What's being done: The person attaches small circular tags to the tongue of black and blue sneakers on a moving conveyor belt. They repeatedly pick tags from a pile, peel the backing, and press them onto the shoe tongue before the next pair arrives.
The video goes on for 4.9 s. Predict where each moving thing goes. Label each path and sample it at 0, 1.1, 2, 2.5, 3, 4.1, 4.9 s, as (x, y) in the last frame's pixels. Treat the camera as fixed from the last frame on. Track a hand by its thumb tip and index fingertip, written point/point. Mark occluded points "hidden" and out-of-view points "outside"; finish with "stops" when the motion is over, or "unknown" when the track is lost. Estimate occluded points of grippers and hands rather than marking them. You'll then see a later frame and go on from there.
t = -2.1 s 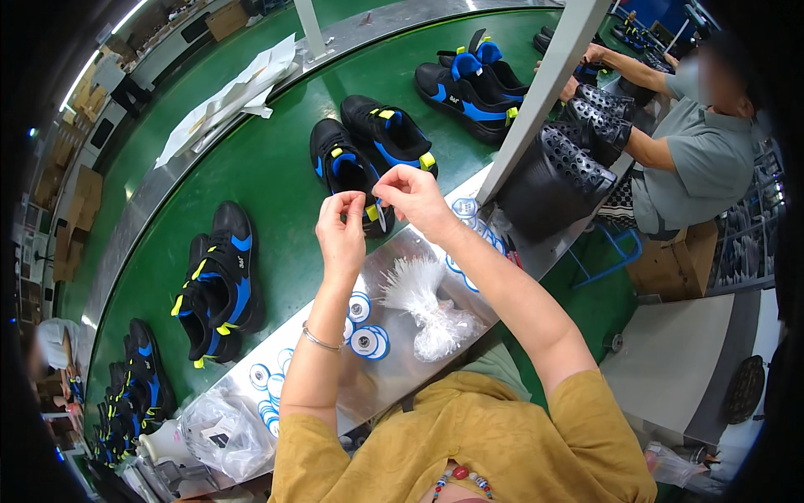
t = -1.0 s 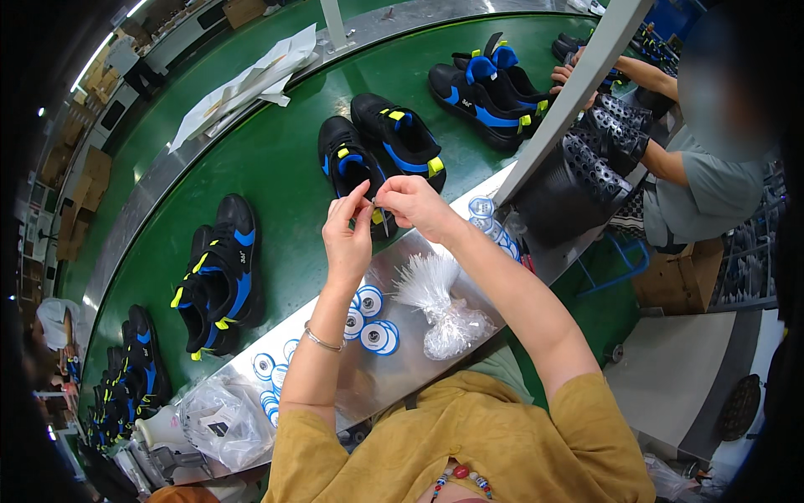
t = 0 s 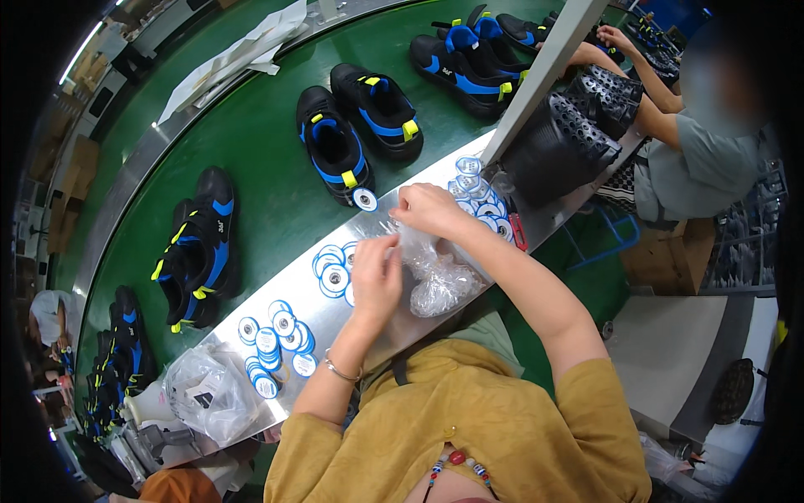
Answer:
round blue-and-white tag: hidden hidden (337, 278) (335, 278) (334, 251) (371, 254) hidden
clear plastic loop fastener: hidden (367, 229) hidden hidden (368, 253) (372, 232) (412, 181)
left hand: (398, 252)/(396, 239) (401, 279)/(399, 261) (342, 278)/(326, 267) (326, 272)/(322, 272) (320, 254)/(323, 257) (363, 241)/(362, 234) (399, 177)/(399, 166)
right hand: (401, 211)/(408, 208) (395, 228)/(376, 217) (467, 495)/outside (456, 464)/(425, 494) (378, 253)/(370, 247) (384, 239)/(375, 220) (424, 195)/(423, 197)

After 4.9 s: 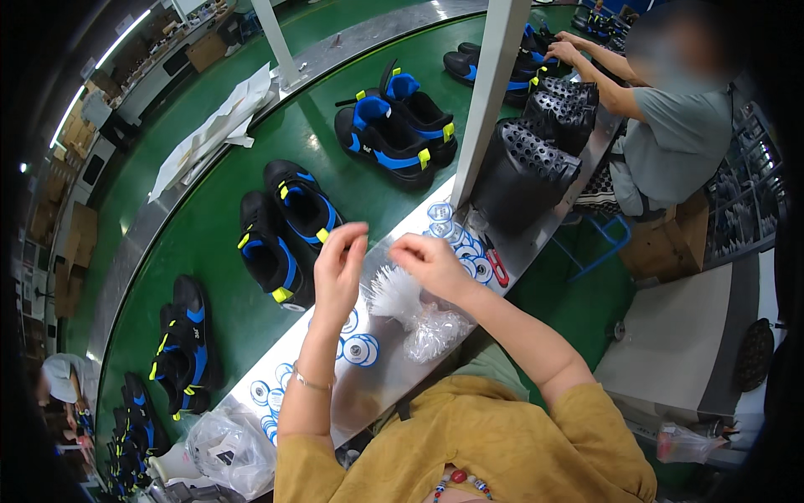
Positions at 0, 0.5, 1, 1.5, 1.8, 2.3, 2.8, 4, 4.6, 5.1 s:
round blue-and-white tag: hidden hidden (423, 226) (417, 225) (413, 224) (412, 222) hidden (382, 212) (381, 215) (376, 216)
clear plastic loop fastener: (378, 244) (391, 217) (402, 195) (399, 198) (395, 201) (390, 205) (389, 203) (380, 197) (371, 200) (364, 204)
black and blue sneaker: (381, 146) (378, 144) (374, 161) (374, 162) (373, 163) (371, 165) (368, 168) (355, 162) stops
left hand: (365, 243)/(364, 232) (397, 173)/(405, 149) (381, 199)/(381, 194) (381, 199)/(384, 197) (374, 199)/(376, 201) (375, 204)/(377, 203) (370, 205)/(373, 203) (372, 200)/(374, 202) (362, 206)/(363, 199) (364, 210)/(361, 188)
right hand: (392, 255)/(392, 257) (425, 234)/(424, 236) (416, 197)/(419, 199) (411, 198)/(415, 200) (401, 196)/(403, 195) (399, 203)/(397, 204) (408, 207)/(404, 205) (385, 193)/(384, 189) (372, 196)/(376, 196) (363, 202)/(369, 201)

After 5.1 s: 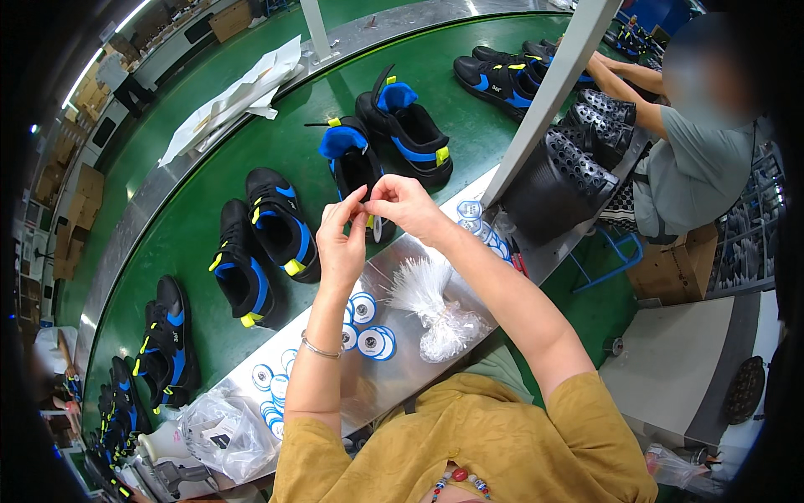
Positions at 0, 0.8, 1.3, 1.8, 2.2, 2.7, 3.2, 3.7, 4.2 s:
black and blue sneaker: (354, 167) (354, 167) (354, 167) (340, 183) (343, 191) (341, 197) (336, 182) (347, 180) (348, 174)
left hand: (365, 213)/(364, 188) (362, 216)/(358, 190) (359, 217)/(354, 191) (324, 164)/(307, 143) (315, 179)/(327, 162) (331, 194)/(320, 173) (338, 197)/(318, 181) (354, 214)/(333, 174) (364, 219)/(340, 181)
right hand: (365, 204)/(372, 203) (370, 205)/(371, 210) (366, 209)/(365, 213) (354, 170)/(359, 148) (359, 174)/(350, 164) (333, 176)/(323, 165) (355, 199)/(350, 191) (390, 171)/(381, 152) (385, 177)/(365, 161)

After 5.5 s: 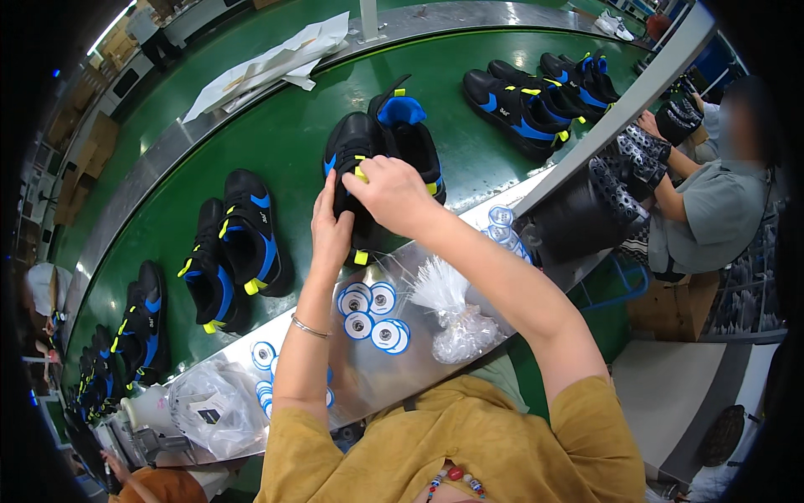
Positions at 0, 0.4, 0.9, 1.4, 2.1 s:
black and blue sneaker: (356, 182) (334, 177) (320, 176) stops
black and blue sneaker: (408, 141) (402, 151) (400, 165) stops
left hand: (345, 214)/(332, 172) (315, 192)/(306, 173) (381, 154)/(358, 131) (380, 166)/(368, 137) (382, 177)/(382, 171)
right hand: (360, 191)/(356, 178) (407, 199)/(404, 187) (417, 148)/(413, 128) (405, 152)/(406, 130) (412, 157)/(397, 151)

